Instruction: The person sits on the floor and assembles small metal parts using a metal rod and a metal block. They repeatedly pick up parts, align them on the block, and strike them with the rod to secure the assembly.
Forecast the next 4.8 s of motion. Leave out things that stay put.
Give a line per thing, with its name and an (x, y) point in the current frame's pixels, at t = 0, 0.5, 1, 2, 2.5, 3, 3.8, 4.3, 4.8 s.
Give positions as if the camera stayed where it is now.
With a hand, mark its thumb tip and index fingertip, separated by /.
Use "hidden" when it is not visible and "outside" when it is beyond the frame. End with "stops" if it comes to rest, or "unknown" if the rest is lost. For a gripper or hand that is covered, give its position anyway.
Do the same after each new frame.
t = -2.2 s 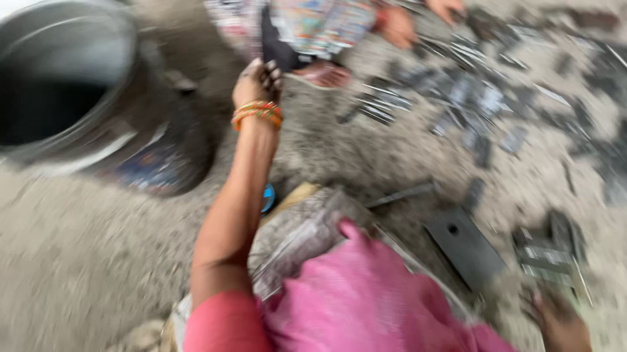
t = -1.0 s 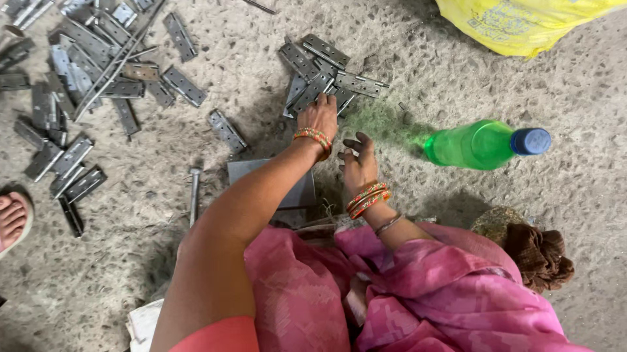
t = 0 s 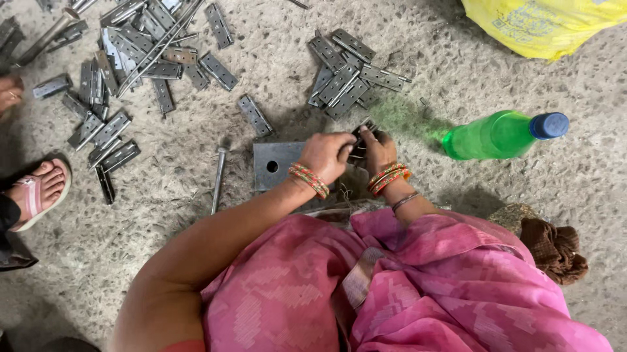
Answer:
steel hinge: (362, 140) (353, 147) (362, 140) (368, 149) (364, 148) (355, 155) (364, 141) (362, 142) (359, 145)
steel hinge: (339, 84) (339, 84) (339, 84) (329, 94) (265, 70) (325, 152) (339, 142) stops
left hand: (350, 148)/(351, 138) (337, 150)/(334, 147) (350, 138)/(345, 143) (302, 123)/(300, 104) (270, 102)/(263, 93) (319, 172)/(312, 158) (334, 149)/(330, 148) stops
right hand: (365, 128)/(364, 130) (357, 142)/(352, 138) (365, 131)/(371, 126) (362, 144)/(363, 138) (355, 147)/(353, 136) (338, 152)/(352, 161) (343, 141)/(351, 135) stops

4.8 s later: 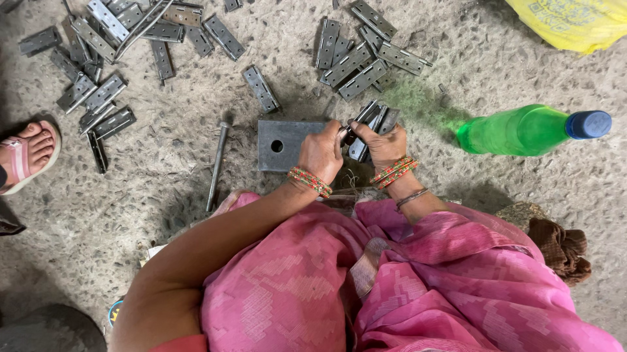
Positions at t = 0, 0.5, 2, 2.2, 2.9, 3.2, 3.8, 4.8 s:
long metal rod with bolt head: (217, 166) (217, 166) (220, 154) (202, 147) (248, 121) (156, 48) (222, 119) (79, 257)
steel hinge: (374, 129) (363, 139) (383, 135) stops
steel hinge: (356, 122) (339, 130) (310, 103) (308, 105) (311, 110) (310, 115) (309, 126) (300, 135)
left hand: (342, 132)/(338, 132) (326, 127)/(325, 125) (229, 181)/(219, 170) (221, 165)/(211, 164) (263, 135)/(262, 129) (233, 64)/(205, 32) (246, 134)/(241, 124) (219, 164)/(220, 148)
right hand: (356, 125)/(361, 120) (356, 124)/(364, 135) (320, 115)/(310, 87) (321, 113)/(310, 91) (321, 111)/(319, 101) (324, 115)/(321, 103) (322, 129)/(320, 116) (313, 140)/(313, 133)

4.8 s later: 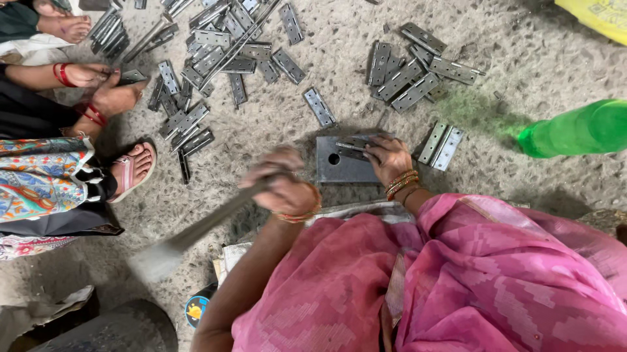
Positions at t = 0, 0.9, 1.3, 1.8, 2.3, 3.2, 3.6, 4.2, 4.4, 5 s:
long metal rod with bolt head: (201, 230) (309, 132) (345, 162) (336, 165) (307, 106) (293, 163) (304, 166) (309, 159) (311, 152) (303, 177)
steel hinge: (355, 149) (380, 146) (386, 157) (397, 144) (374, 145) (434, 139) (424, 145) stops
steel hinge: (415, 92) (415, 92) (415, 92) (415, 92) (415, 92) (415, 92) (415, 92) (415, 89) (411, 92) (388, 155)
left hand: (289, 170)/(289, 158) (310, 169)/(304, 169) (332, 182)/(324, 181) (326, 183)/(319, 183) (304, 157)/(299, 147) (294, 182)/(287, 185) (300, 193)/(289, 189) (309, 180)/(302, 175) (318, 172)/(311, 166) (398, 173)/(385, 146)
right hand: (366, 154)/(367, 148) (383, 159)/(401, 141) (387, 157)/(407, 141) (388, 131)/(397, 117) (377, 145)/(377, 131) (423, 132)/(444, 130) (440, 91)/(458, 68) (417, 90)/(442, 66) (413, 81)/(425, 66) (400, 140)/(403, 130)

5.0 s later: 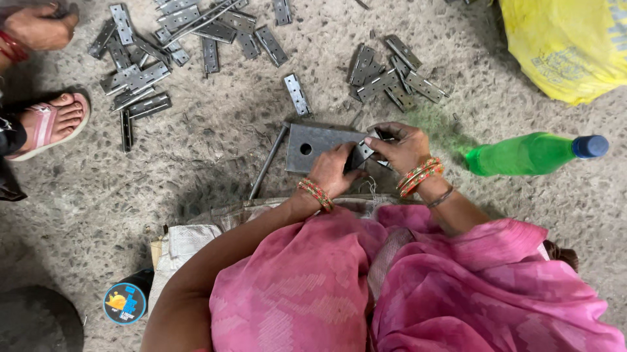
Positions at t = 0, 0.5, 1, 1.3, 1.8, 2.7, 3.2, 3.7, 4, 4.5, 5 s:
steel hinge: (362, 152) (334, 104) (345, 155) (360, 151) (351, 155) (337, 150) (371, 155) (410, 153) stops
left hand: (363, 173)/(354, 145) (344, 133)/(333, 123) (342, 158)/(339, 164) (358, 167)/(355, 169) (342, 157)/(351, 163) (320, 151)/(328, 141) (355, 155)/(355, 137) (358, 217)/(362, 202) outside (371, 205)/(380, 205) (355, 219)/(359, 217)
right hand: (371, 141)/(373, 133) (383, 137)/(381, 132) (361, 146)/(360, 145) (363, 146)/(355, 144) (361, 150)/(361, 152) (394, 142)/(389, 120) (371, 155)/(371, 140) (409, 135)/(443, 119) (424, 129)/(436, 110) (411, 130)/(422, 118) (412, 140)/(419, 127)

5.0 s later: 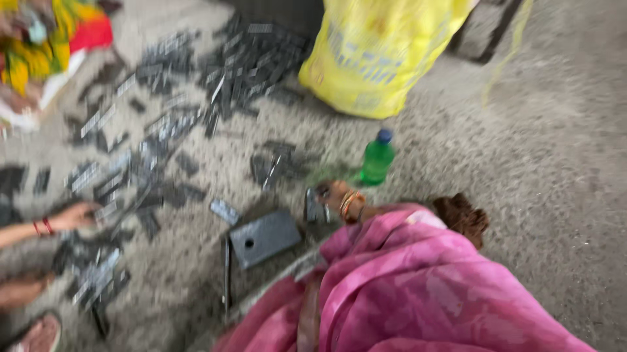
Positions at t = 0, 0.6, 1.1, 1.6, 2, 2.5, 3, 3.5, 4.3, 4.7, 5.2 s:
steel hinge: (272, 175) (272, 175) (276, 179) (254, 222) (263, 237) (295, 220) (294, 230) (282, 216) (266, 227) (309, 219) (321, 220)
left hand: (322, 278)/(327, 275) (240, 221)/(234, 214) (280, 187)/(278, 176) (256, 222)/(251, 221) (268, 250)/(259, 243) (294, 224)/(285, 224) (282, 225)/(289, 228) (274, 223)/(265, 212) (258, 241)/(271, 216) (295, 212)/(299, 196) (292, 182)/(296, 177)
right hand: (320, 195)/(320, 184) (308, 183)/(307, 178) (309, 205)/(309, 196) (305, 236)/(302, 231) (307, 231)/(306, 226) (296, 214)/(297, 205) (297, 221)/(287, 206) (296, 211)/(293, 198) (320, 183)/(313, 169) (330, 166)/(327, 154) (332, 168)/(329, 156)

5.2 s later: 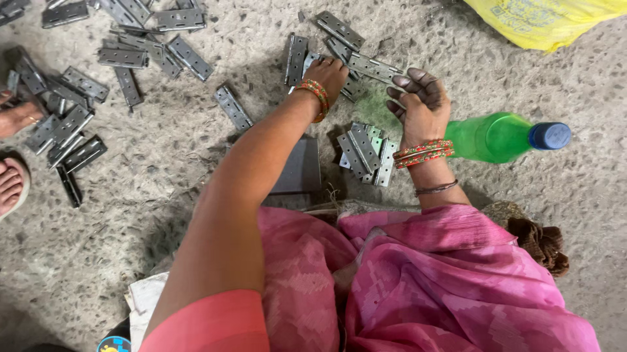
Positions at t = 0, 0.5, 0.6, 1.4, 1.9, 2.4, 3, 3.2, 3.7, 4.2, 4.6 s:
steel hinge: (350, 86) (318, 93) (308, 81) (338, 134) (329, 134) (366, 135) (359, 125) stops
steel hinge: (233, 109) (233, 109) (233, 109) (233, 109) (233, 109) (233, 109) (238, 94) (236, 90) (265, 135) (330, 137) (325, 143)
left hand: (336, 79)/(344, 73) (303, 93)/(304, 90) (301, 92)/(298, 80) (335, 148)/(325, 136) (311, 125)/(314, 124) (274, 111)/(268, 109) (241, 109)/(224, 94) (239, 104)/(237, 100) (264, 146)/(254, 135) (328, 156)/(319, 146) (305, 142)/(310, 143)
right hand: (406, 95)/(411, 73) (383, 103)/(385, 83) (374, 107)/(376, 89) (332, 129)/(340, 122) (337, 129)/(333, 114) (378, 124)/(377, 100) (379, 117)/(377, 97) (385, 107)/(381, 88) (352, 130)/(345, 115) (328, 134)/(334, 132) (330, 137)/(330, 134)

